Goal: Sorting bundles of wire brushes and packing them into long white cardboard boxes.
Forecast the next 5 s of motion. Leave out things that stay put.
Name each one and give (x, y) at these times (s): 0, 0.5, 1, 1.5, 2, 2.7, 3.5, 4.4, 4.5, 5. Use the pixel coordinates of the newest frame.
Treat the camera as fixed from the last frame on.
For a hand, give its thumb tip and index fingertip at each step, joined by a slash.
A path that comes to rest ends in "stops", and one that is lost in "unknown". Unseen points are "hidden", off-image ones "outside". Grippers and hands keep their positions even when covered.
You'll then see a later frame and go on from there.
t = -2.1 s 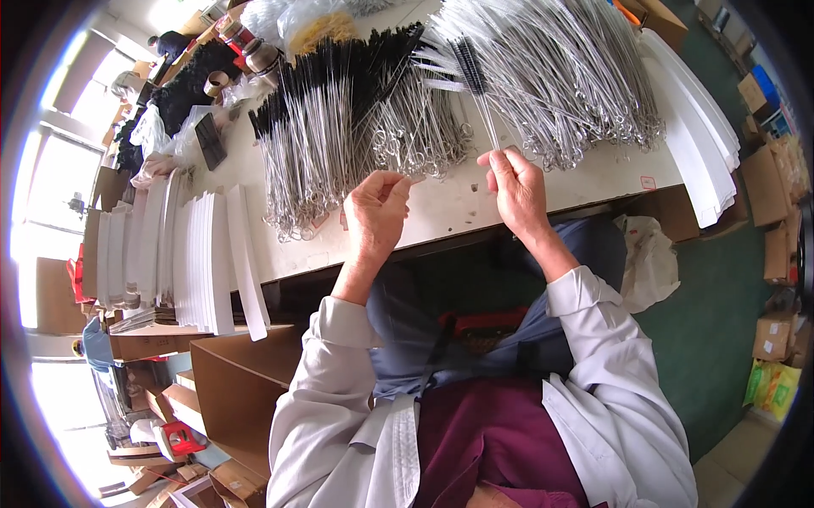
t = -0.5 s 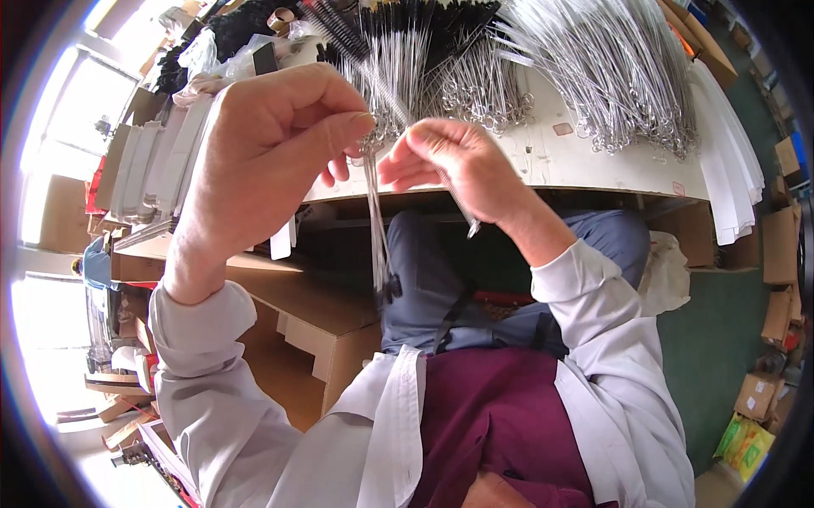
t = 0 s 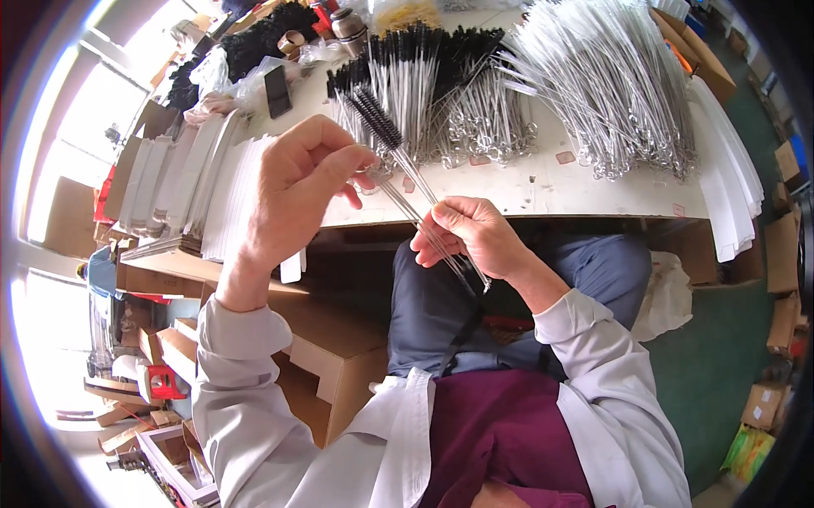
bunch of long black-bristled wire brushes: (413, 175) (493, 103) (569, 124) (676, 174) (678, 183) (680, 199) (685, 182) (657, 108) (653, 107) (616, 112)
bunch of small black-tipped wire brushes: (420, 222) (385, 174) (358, 53) (416, 111) hidden hidden hidden hidden hidden hidden
ring of white-bristled wire brushes: hidden hidden hidden hidden hidden (574, 107) (568, 124) (610, 109) (577, 86) (433, 58)
left hand: (356, 153)/(358, 161) (282, 100)/(298, 111) (333, 83)/(338, 79) (417, 182)/(416, 176) (434, 185)/(434, 170) (633, 161)/(621, 142) (629, 166)/(618, 163) (584, 68)/(599, 59) outside outside
right hand: (439, 201)/(426, 229) (496, 120)/(486, 139) (582, 159)/(564, 171) (669, 197)/(653, 198) (672, 203)/(655, 203) (673, 221)/(656, 222) (680, 201)/(661, 202) (654, 118)/(637, 121) (652, 116)/(635, 120) (623, 126)/(606, 138)

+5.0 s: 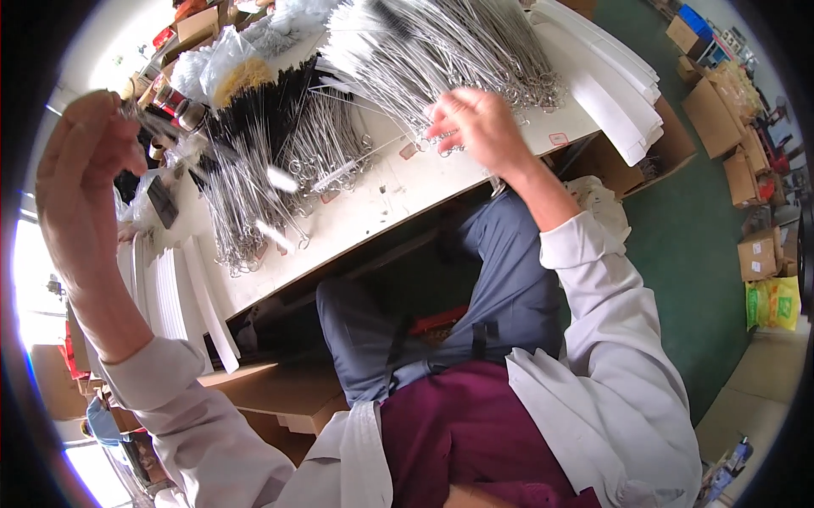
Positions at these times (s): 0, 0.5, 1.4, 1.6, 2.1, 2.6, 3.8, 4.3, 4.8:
bunch of long black-bristled wire brushes: (430, 83) (392, 96) (363, 90) (347, 108) (285, 175) (267, 186) (313, 255) (327, 264) (318, 311)
ring of white-bristled wire brushes: (210, 159) (263, 233) (261, 252) (242, 223) (239, 244) (245, 259) (309, 257) (323, 266) (312, 315)
left hand: (89, 120)/(113, 97) (116, 201)/(131, 191) (128, 217)/(145, 218) (151, 207)/(169, 209) (149, 202)/(162, 213) (186, 222)/(198, 231) (246, 255)/(247, 251) (232, 321)/(209, 327) (223, 314)/(228, 301)
right hand: (441, 93)/(432, 113) (390, 97)/(382, 111) (374, 97)/(375, 115) (362, 124)/(362, 147) (309, 194)/(316, 220) (291, 212)/(300, 231) (351, 275)/(341, 269) (360, 277)/(357, 276) (357, 315)/(356, 319)

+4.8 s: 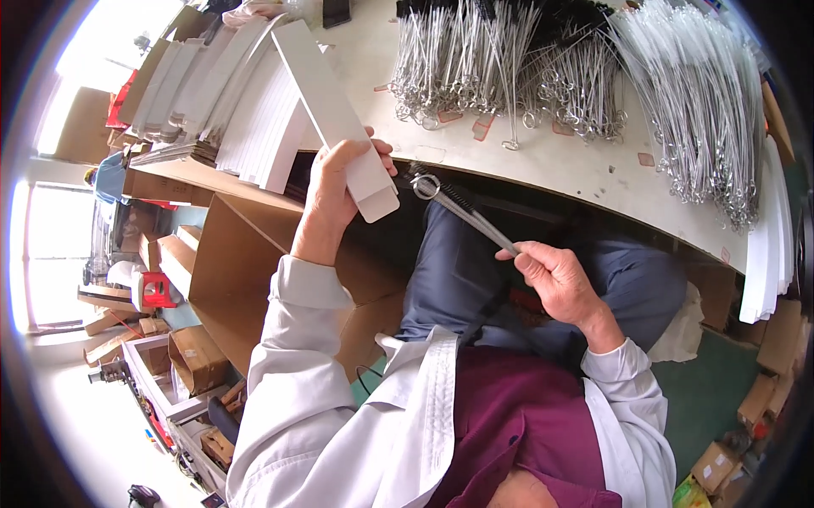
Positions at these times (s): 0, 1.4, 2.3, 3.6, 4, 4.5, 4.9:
bunch of long black-bristled wire brushes: (477, 220) (514, 226) hidden hidden hidden hidden hidden
ring of white-bristled wire brushes: (468, 218) (512, 232) hidden hidden hidden hidden hidden
long white cardboard box: (333, 117) (433, 138) (524, 238) (574, 264) (577, 265) (573, 271) (563, 274)
left hand: (362, 143)/(372, 134) (447, 140)/(461, 142) (514, 263)/(545, 221) (533, 292)/(534, 240) (539, 294)/(545, 232) (543, 294)/(556, 246) (545, 295)/(541, 251)
right hand: (518, 256)/(506, 256) (536, 260)/(535, 262) (553, 243)/(558, 245) (580, 267)/(571, 256) (571, 269)/(565, 255) (568, 267)/(559, 265) (557, 274)/(553, 261)

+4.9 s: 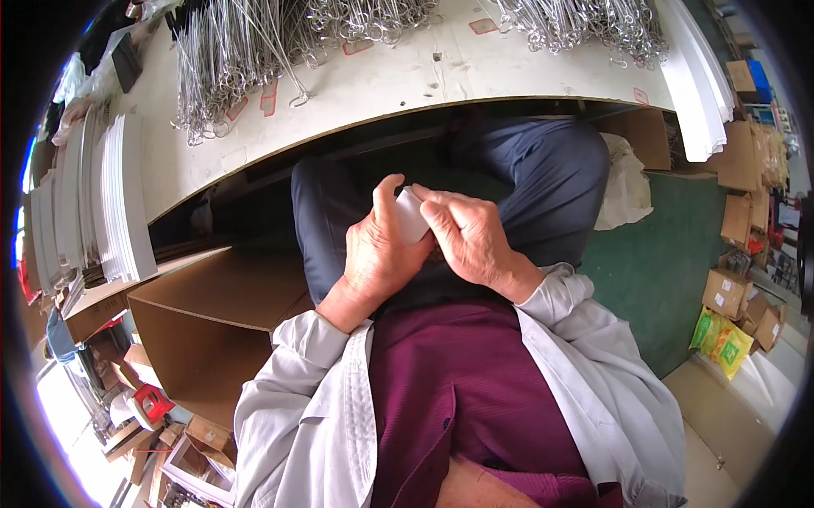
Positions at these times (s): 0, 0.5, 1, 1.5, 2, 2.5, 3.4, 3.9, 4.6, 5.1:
long white cardboard box: (410, 213) (417, 214) (418, 219) (414, 223) (406, 219) (410, 219) (238, 258) (144, 172) (131, 190) (131, 190)
left hand: (433, 228)/(403, 184) (433, 226)/(408, 189) (428, 232)/(408, 195) (428, 234)/(405, 194) (422, 231)/(399, 192) (425, 230)/(401, 191) (252, 273)/(243, 259) (137, 175)/(117, 167) (264, 169)/(251, 138) (311, 145)/(305, 112)
right hand: (424, 205)/(417, 191) (426, 191)/(427, 196) (424, 197)/(430, 207) (419, 204)/(423, 204) (407, 226)/(407, 186) (411, 224)/(410, 190) (423, 125)/(418, 109) (416, 97)/(416, 96) (672, 123)/(699, 110) (691, 129)/(712, 118)

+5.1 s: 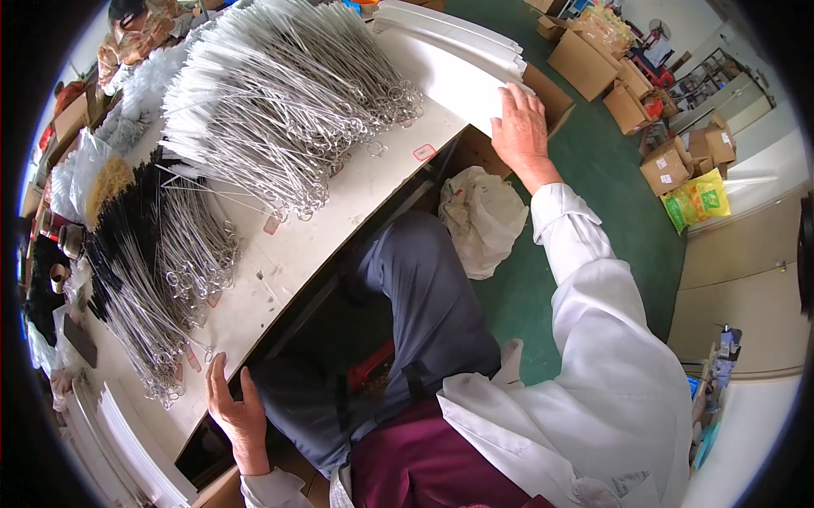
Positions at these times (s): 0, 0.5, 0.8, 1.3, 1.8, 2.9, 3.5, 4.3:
long white cardboard box: (455, 76) (254, 219) (246, 358) (246, 362) (251, 375) (266, 370) (261, 353) (238, 335)
left hand: (237, 373)/(219, 355) (289, 364)/(261, 336) (300, 343)/(264, 294) (284, 343)/(248, 308) (294, 345)/(258, 316) (303, 361)/(267, 328) (273, 375)/(233, 345) (254, 347)/(217, 327)
right hand: (496, 117)/(504, 88) (387, 227)/(368, 169) (325, 327)/(283, 299) (311, 315)/(293, 280) (297, 317)/(303, 310) (326, 333)/(291, 304) (300, 333)/(262, 311) (281, 322)/(242, 288)

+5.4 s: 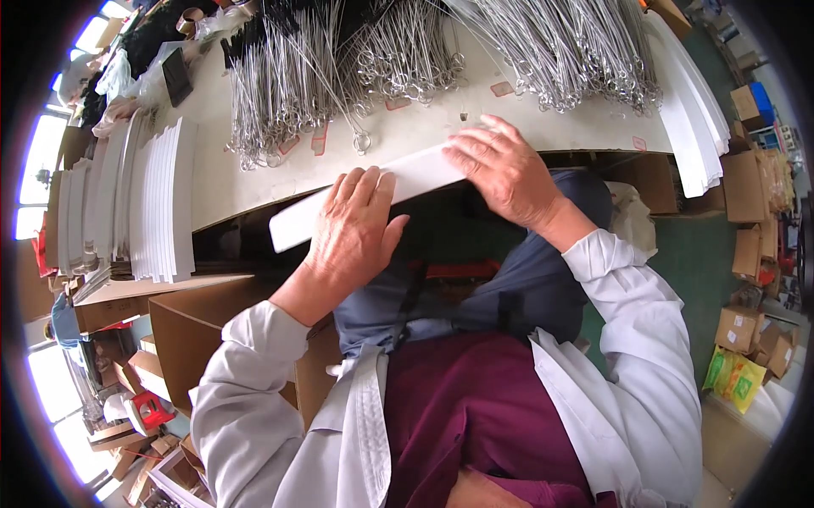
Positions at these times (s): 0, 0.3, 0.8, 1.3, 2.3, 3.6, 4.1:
long white cardboard box: (382, 184) (421, 182) (436, 215) (436, 240) (430, 264) stops
left hand: (393, 211)/(388, 165) (413, 221)/(397, 185) (433, 255)/(405, 216) (448, 262)/(434, 215) (444, 272)/(422, 239) stops
right hand: (468, 172)/(449, 148) (456, 193)/(447, 160) (466, 205)/(464, 192) (444, 243)/(444, 239) (435, 256)/(434, 250) (434, 258)/(433, 242) (428, 267)/(428, 234)

